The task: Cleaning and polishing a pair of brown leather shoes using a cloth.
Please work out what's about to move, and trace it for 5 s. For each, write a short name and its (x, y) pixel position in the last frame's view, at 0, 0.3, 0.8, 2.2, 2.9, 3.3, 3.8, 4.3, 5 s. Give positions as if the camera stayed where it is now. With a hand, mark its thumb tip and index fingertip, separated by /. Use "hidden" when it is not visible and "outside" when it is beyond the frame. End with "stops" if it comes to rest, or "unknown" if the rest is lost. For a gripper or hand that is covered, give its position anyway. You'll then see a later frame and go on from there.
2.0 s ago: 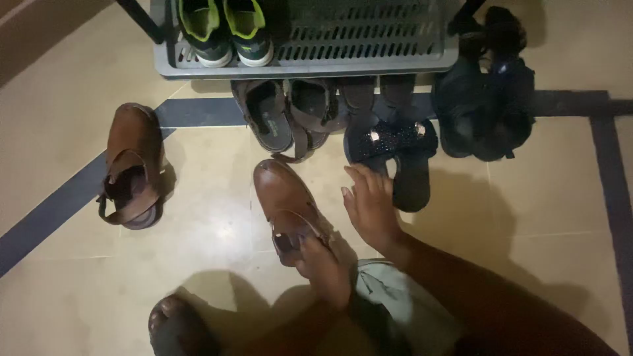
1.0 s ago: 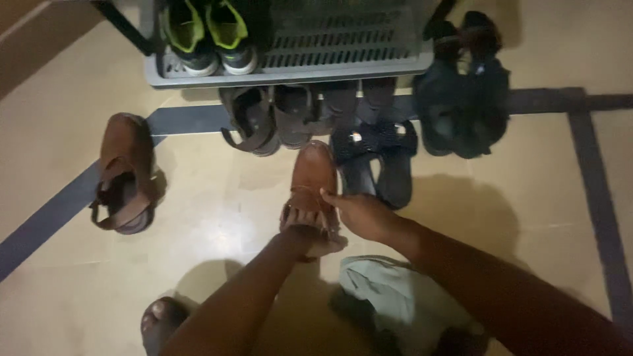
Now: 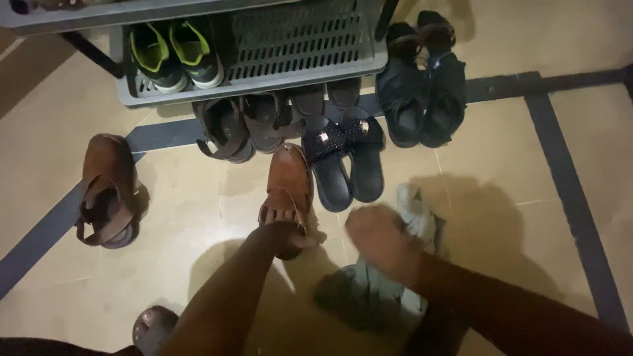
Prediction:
grey-green cloth: (391, 272) (402, 252) (394, 245) (399, 237) (399, 238) (402, 236) (402, 236) (399, 234) (391, 239)
left hand: (320, 245)/(303, 224) (318, 245)/(307, 226) (311, 252)/(309, 232) (323, 246)/(306, 221) (328, 244)/(309, 221) (320, 242)/(305, 215) (327, 244)/(307, 214) (323, 243)/(299, 205) (269, 184)/(283, 175)
right hand: (367, 274)/(356, 253) (352, 281)/(343, 269) (335, 220)/(345, 206) (337, 246)/(329, 227) (335, 244)/(329, 228) (338, 244)/(330, 226) (339, 246)/(331, 226) (335, 243)/(332, 226) (328, 243)/(323, 229)

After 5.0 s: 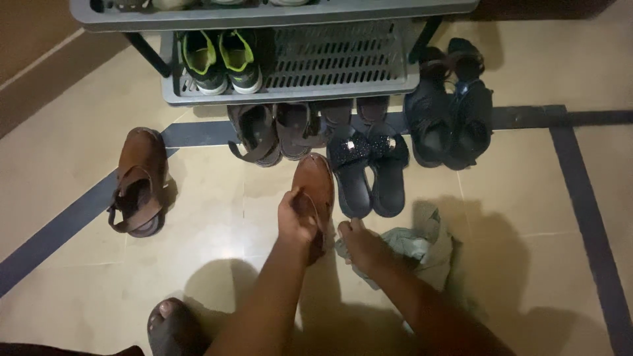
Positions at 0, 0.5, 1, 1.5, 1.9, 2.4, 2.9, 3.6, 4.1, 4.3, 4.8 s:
brown leather sandal: (312, 205) (323, 177) (431, 107) (579, 114) (523, 127) (549, 50) (516, 103) (504, 129) (492, 122) (484, 140) (476, 143)
grey-green cloth: (413, 253) (423, 245) (508, 250) outside outside (500, 317) (498, 252) (576, 260) (519, 282) (533, 239) (542, 235)
left hand: (297, 187)/(309, 180) (297, 168)/(319, 147) (317, 89)/(411, 59) (393, 101)/(524, 69) (528, 219)/(569, 84) (352, 74)/outside (361, 74)/(547, 1) (318, 74)/(499, 41) (347, 76)/(513, 30) (381, 109)/(485, 71) (383, 111)/(461, 80)
right hand: (347, 251)/(344, 237) (370, 246)/(366, 234) (545, 155)/(543, 121) unknown

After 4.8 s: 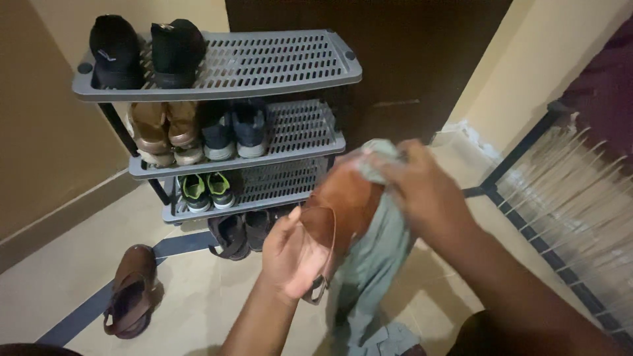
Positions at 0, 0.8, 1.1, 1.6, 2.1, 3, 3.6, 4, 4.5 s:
brown leather sandal: (334, 218) (327, 221) (331, 221) (326, 211) (314, 197) (327, 214) (324, 209) (320, 212) (327, 207)
grey-green cloth: (374, 252) (362, 270) (370, 265) (348, 278) (340, 289) (363, 263) (367, 260) (355, 272) (362, 262)
left hand: (294, 210)/(324, 195) (307, 215)/(335, 188) (317, 221)/(338, 195) (276, 198)/(325, 186) (236, 192)/(303, 178) (248, 189)/(328, 183) (245, 189)/(324, 185) (260, 190)/(328, 179) (297, 207)/(328, 185)
right hand: (391, 185)/(371, 159) (375, 208)/(340, 178) (387, 197)/(366, 164) (335, 202)/(342, 202) (339, 257)/(307, 223) (384, 202)/(366, 162) (400, 194)/(374, 152) (367, 227)/(341, 190) (372, 211)/(351, 168)

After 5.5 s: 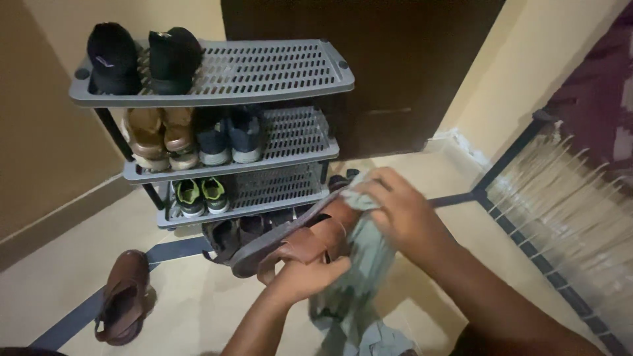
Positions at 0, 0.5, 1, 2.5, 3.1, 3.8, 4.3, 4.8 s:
brown leather sandal: (309, 234) (304, 241) (296, 228) (295, 226) (302, 234) (308, 210) (310, 206) (293, 204)
grey-green cloth: (358, 272) (353, 288) (352, 265) (335, 278) (337, 278) (314, 299) (331, 272) (317, 301)
left hand: (344, 263)/(332, 235) (343, 264)/(340, 242) (333, 251)/(324, 234) (333, 260)/(333, 231) (308, 218)/(330, 217) (238, 196)/(310, 189) (231, 196)/(309, 181) (218, 207)/(280, 189)
right hand: (377, 213)/(358, 189) (352, 224)/(337, 203) (366, 213)/(358, 184) (336, 242)/(308, 222) (343, 251)/(314, 218) (307, 276)/(279, 258) (339, 244)/(308, 223) (309, 269)/(291, 242)

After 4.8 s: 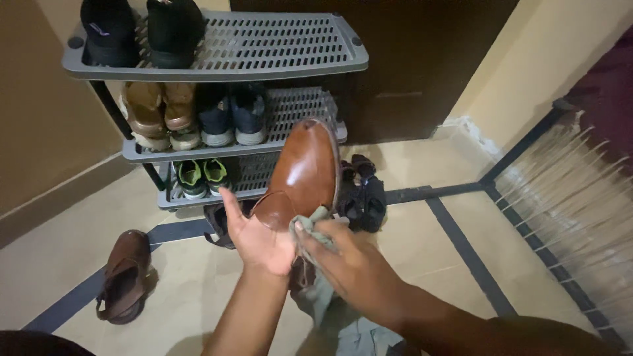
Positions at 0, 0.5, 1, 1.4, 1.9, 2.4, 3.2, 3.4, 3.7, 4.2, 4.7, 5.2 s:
brown leather sandal: (300, 190) (291, 187) (303, 198) (317, 232) (308, 240) (296, 210) (306, 205) (314, 212) (321, 210) (311, 230) (315, 227) (320, 217)
grey-green cloth: (324, 292) (328, 283) (353, 250) (380, 203) (386, 196) (332, 227) (372, 214) (358, 202) (356, 201) (337, 212) (330, 212) (354, 198)
left hand: (220, 191)/(285, 174) (224, 193)/(279, 171) (243, 182)/(296, 166) (367, 254)/(331, 247) (332, 250)/(322, 257) (301, 212)/(309, 197) (305, 207)/(320, 169) (292, 193)/(335, 178) (268, 190)/(334, 173) (313, 215)/(344, 208) (269, 203)/(324, 188) (263, 194)/(335, 176)
right hand: (316, 258)/(298, 231) (336, 265)/(309, 231) (383, 199)/(360, 166) (413, 135)/(418, 119) (458, 125)/(457, 106) (349, 259)/(363, 223) (384, 165)/(408, 119) (369, 190)/(360, 144) (365, 188)/(347, 144) (344, 226)/(327, 190) (345, 234)/(316, 189) (371, 197)/(353, 152)

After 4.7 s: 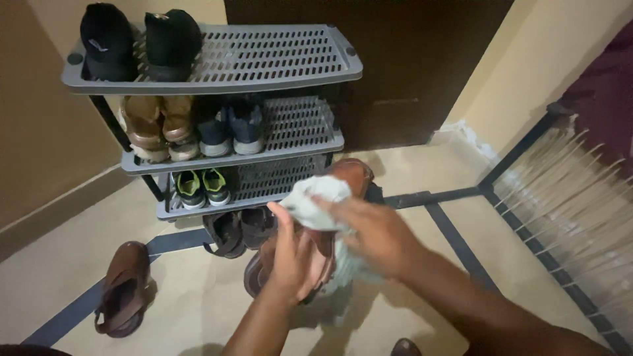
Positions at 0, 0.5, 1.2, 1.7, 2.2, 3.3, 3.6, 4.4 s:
brown leather sandal: (315, 232) (319, 223) (314, 194) (323, 216) (313, 229) (316, 222) (309, 224) (285, 199)
grey-green cloth: (328, 218) (352, 203) (306, 234) (363, 195) (328, 227) (318, 225) (336, 229) (351, 282)
left hand: (268, 209)/(323, 193) (262, 200)/(333, 182) (225, 196)/(301, 182) (250, 199)/(332, 185) (253, 213)/(323, 192) (270, 216)/(325, 207) (236, 202)/(319, 184) (199, 190)/(287, 163)
right hand: (344, 239)/(315, 195) (369, 202)/(351, 158) (325, 255)/(291, 205) (371, 190)/(360, 145) (340, 226)/(322, 192) (322, 258)/(303, 222) (345, 231)/(325, 190) (372, 273)/(341, 236)

